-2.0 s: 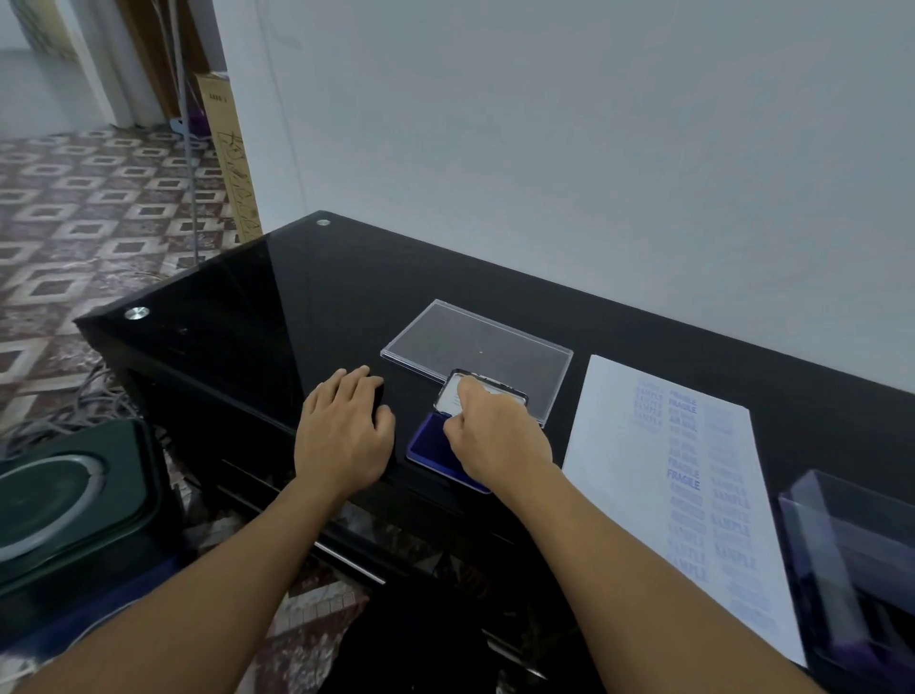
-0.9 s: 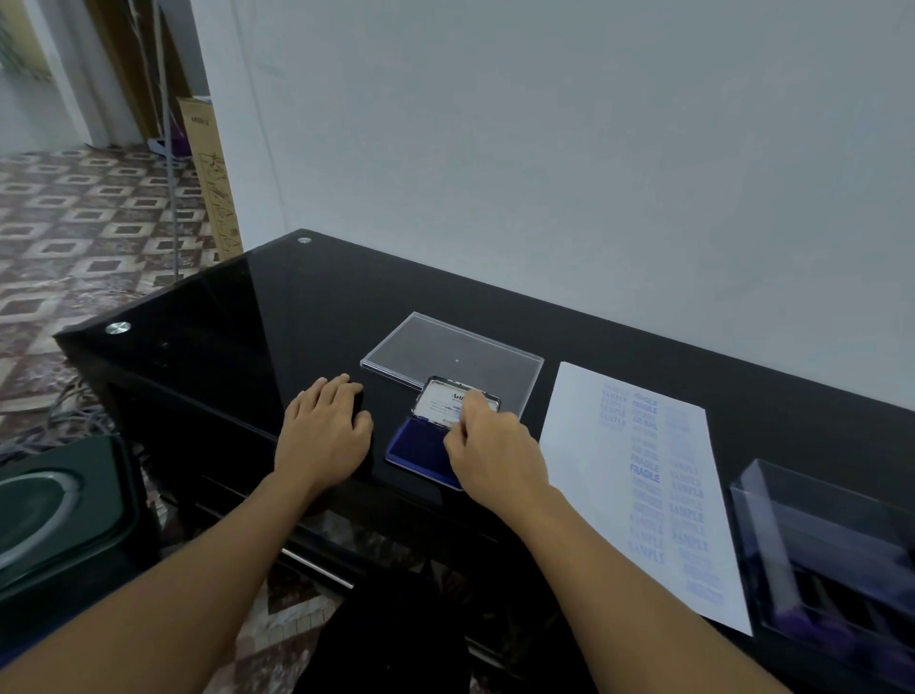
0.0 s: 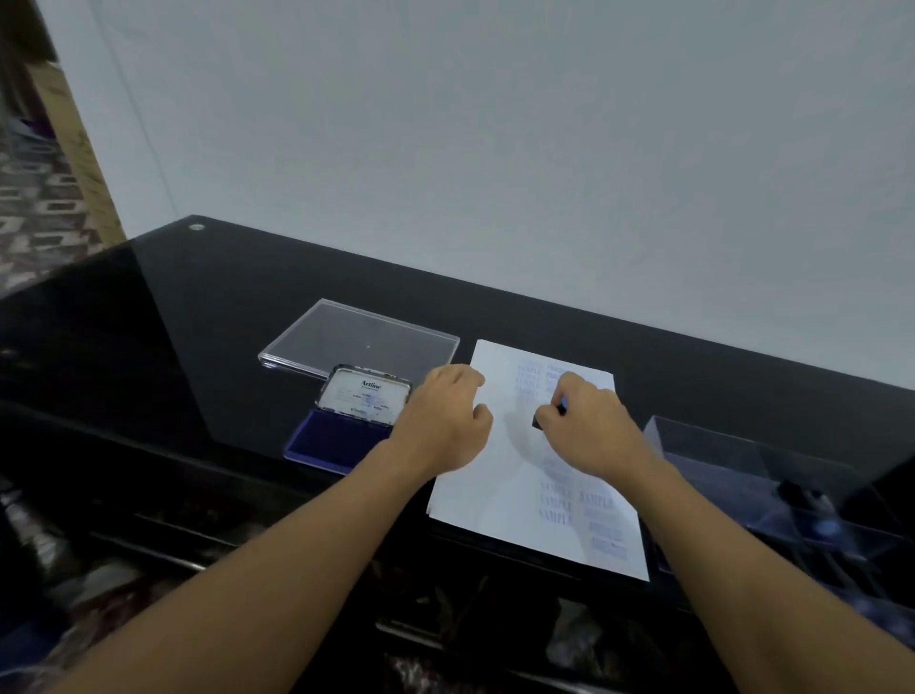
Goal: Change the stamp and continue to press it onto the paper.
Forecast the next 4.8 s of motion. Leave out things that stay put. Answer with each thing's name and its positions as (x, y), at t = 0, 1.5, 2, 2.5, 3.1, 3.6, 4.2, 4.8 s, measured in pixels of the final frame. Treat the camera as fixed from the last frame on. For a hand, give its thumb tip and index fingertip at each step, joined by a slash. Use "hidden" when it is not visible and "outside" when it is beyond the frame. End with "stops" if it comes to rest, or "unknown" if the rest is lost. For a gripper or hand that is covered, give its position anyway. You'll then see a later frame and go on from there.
rubber stamp with blue handle: (546, 418) hidden hidden hidden (531, 361) (563, 331) (600, 331) (764, 405)
left hand: (476, 402)/(478, 377) (479, 422)/(477, 408) (478, 423)/(477, 410) (478, 422)/(478, 409) (480, 420)/(480, 406) (481, 420)/(481, 402) (481, 422)/(484, 392) (486, 431)/(481, 406)
right hand: (545, 404)/(557, 413) (528, 383)/(532, 388) (523, 382)/(526, 388) (522, 379)/(527, 385) (536, 351)/(546, 356) (561, 323)/(571, 332) (595, 320)/(606, 330) (755, 394)/(768, 405)

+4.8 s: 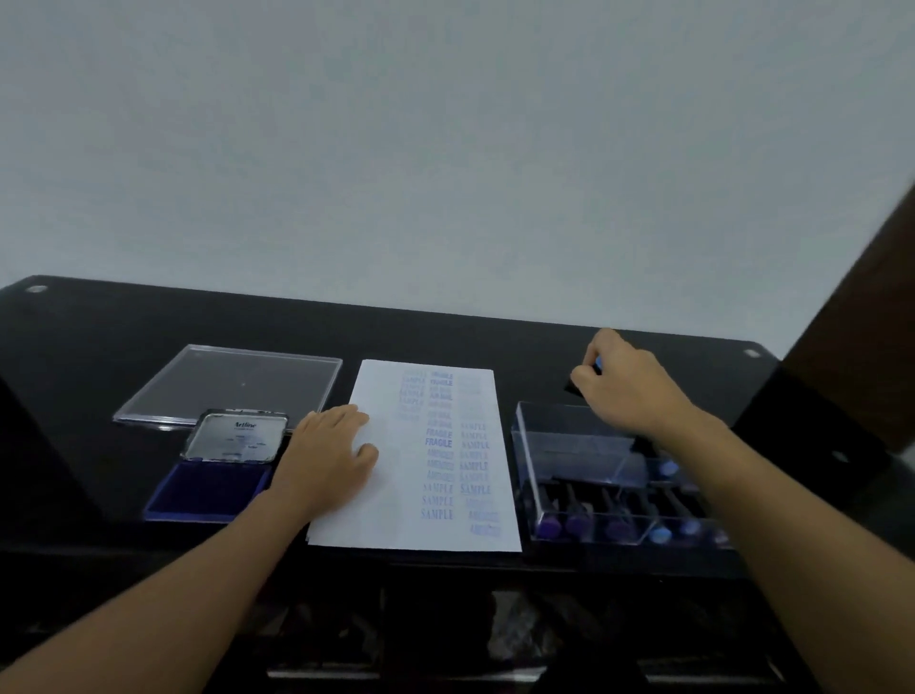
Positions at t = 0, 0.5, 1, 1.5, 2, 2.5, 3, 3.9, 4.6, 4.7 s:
rubber stamp with blue handle: (586, 375) (549, 429) (546, 464) stops
rubber stamp with blue handle: (662, 461) (662, 461) (662, 461) (662, 461) (654, 436) (644, 408) (452, 415) (218, 438) hidden hidden
left hand: (363, 447)/(364, 423) (369, 443)/(365, 427) (455, 422)/(448, 401) (586, 423)/(572, 393) (592, 437)/(576, 407) (501, 429)/(492, 394) (310, 423)/(308, 393) (134, 467)/(127, 440) stops
right hand: (579, 367)/(590, 374) (548, 429)/(551, 425) (542, 428)/(544, 435) (668, 415)/(663, 427) (648, 442)/(649, 453) (651, 403)/(662, 410) (445, 412)/(460, 413) (204, 450)/(222, 443) (203, 452)/(209, 452) (206, 447)/(211, 447)

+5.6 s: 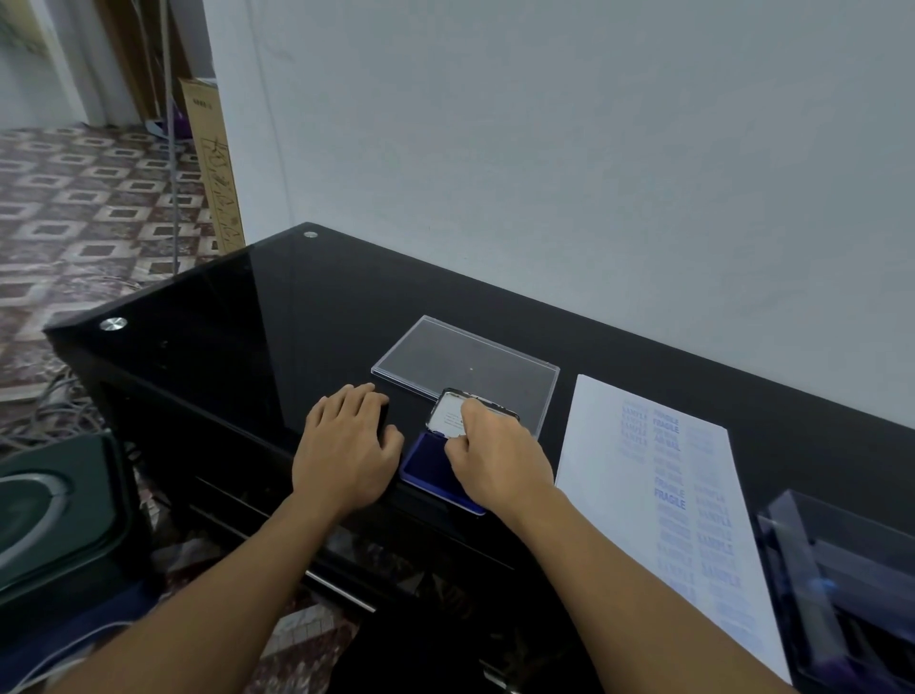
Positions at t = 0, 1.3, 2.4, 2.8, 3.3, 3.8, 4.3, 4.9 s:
rubber stamp with blue handle: hidden (615, 480) (644, 448) (628, 452) (627, 454) (626, 455) (626, 453) (666, 407)
left hand: (392, 423)/(384, 396) (519, 428)/(515, 409) (586, 468)/(586, 443) (586, 469)/(582, 451) (587, 470)/(583, 451) stops
right hand: (454, 429)/(457, 428) (604, 470)/(621, 483) (638, 439)/(651, 449) (633, 439)/(644, 449) (627, 436)/(634, 443) (628, 434)/(635, 441) (625, 433)/(633, 437) (664, 393)/(677, 405)

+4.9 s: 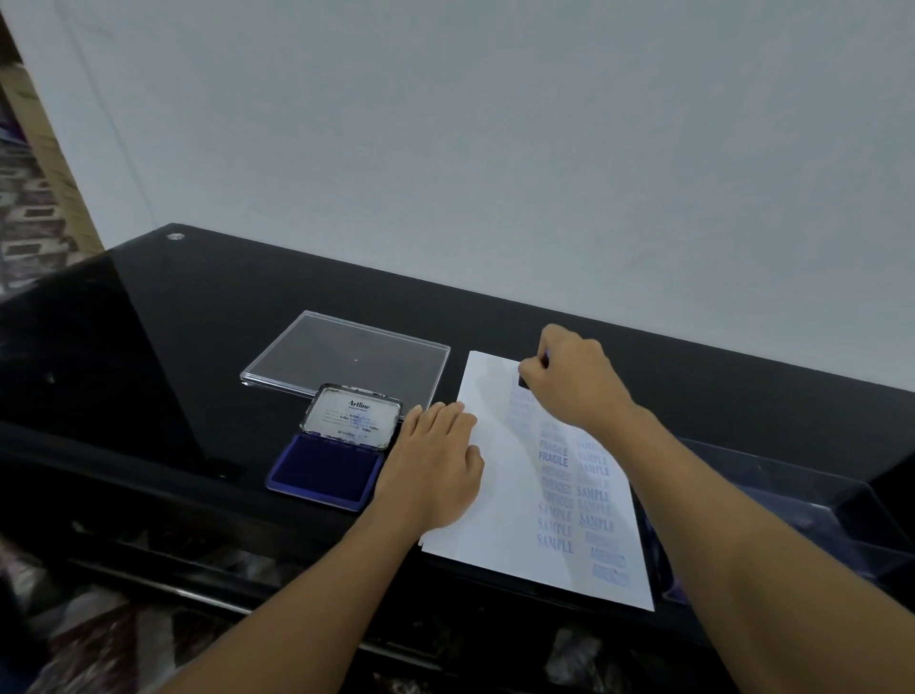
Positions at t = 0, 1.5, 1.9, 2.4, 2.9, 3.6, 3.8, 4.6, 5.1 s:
rubber stamp with blue handle: (535, 371) (429, 405) (350, 418) hidden hidden hidden hidden hidden (464, 463)
left hand: (469, 443)/(471, 419) (260, 424)/(265, 400) (252, 423)/(244, 393) (251, 424)/(245, 394) (252, 425)/(246, 394) (249, 425)/(244, 395) (250, 424)/(245, 394) (252, 424)/(245, 394) (338, 420)/(341, 398)
right hand: (532, 358)/(543, 368) (414, 410)/(429, 415) (336, 425)/(349, 427) (326, 428)/(336, 430) (330, 433)/(337, 436) (334, 425)/(333, 425) (333, 425)/(332, 423) (336, 425)/(343, 427) (463, 449)/(475, 466)

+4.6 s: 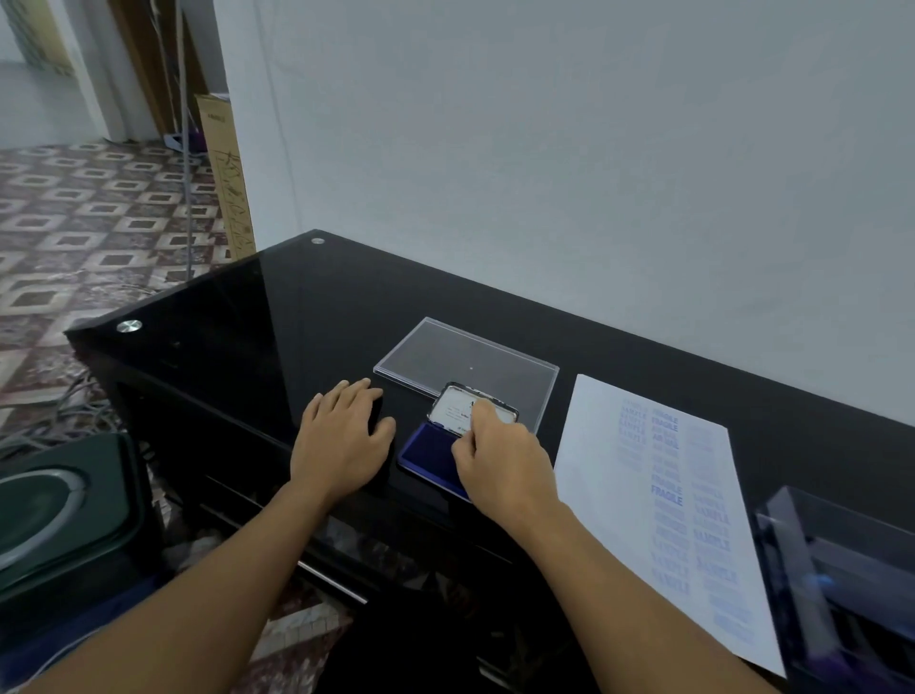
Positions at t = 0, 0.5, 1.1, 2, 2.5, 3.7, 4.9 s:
rubber stamp with blue handle: hidden (586, 483) (666, 464) (627, 461) hidden hidden (702, 410)
left hand: (386, 414)/(379, 386) (466, 422)/(467, 402) (580, 498)/(579, 460) (579, 507)/(575, 470) (581, 507)/(576, 469) (581, 506)/(576, 470) (579, 500)/(582, 464)
right hand: (466, 427)/(471, 429) (584, 469)/(599, 488) (669, 451)/(681, 470) (631, 443)/(639, 452) (624, 440)/(632, 447) (627, 438)/(633, 443) (706, 396)/(720, 410)

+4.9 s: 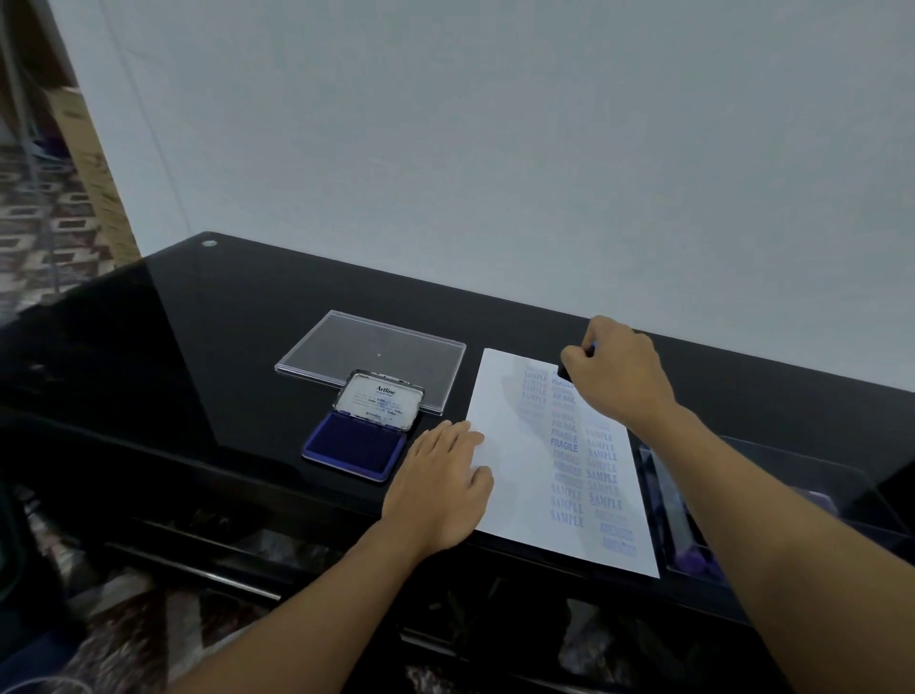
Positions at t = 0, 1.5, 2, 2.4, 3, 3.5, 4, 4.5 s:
rubber stamp with blue handle: (576, 362) hidden hidden hidden hidden hidden (446, 429) (553, 420)
left hand: (480, 460)/(483, 428) (285, 406)/(282, 384) (286, 406)/(282, 386) (286, 406)/(282, 384) (287, 407)/(282, 385) (287, 406)/(281, 385) (348, 398)/(351, 385) (466, 420)/(468, 400)
right hand: (578, 349)/(590, 360) (347, 416)/(360, 413) (348, 417)/(353, 419) (353, 417)/(356, 414) (355, 418)/(356, 415) (355, 416)/(360, 417) (436, 417)/(449, 427) (552, 407)/(561, 421)

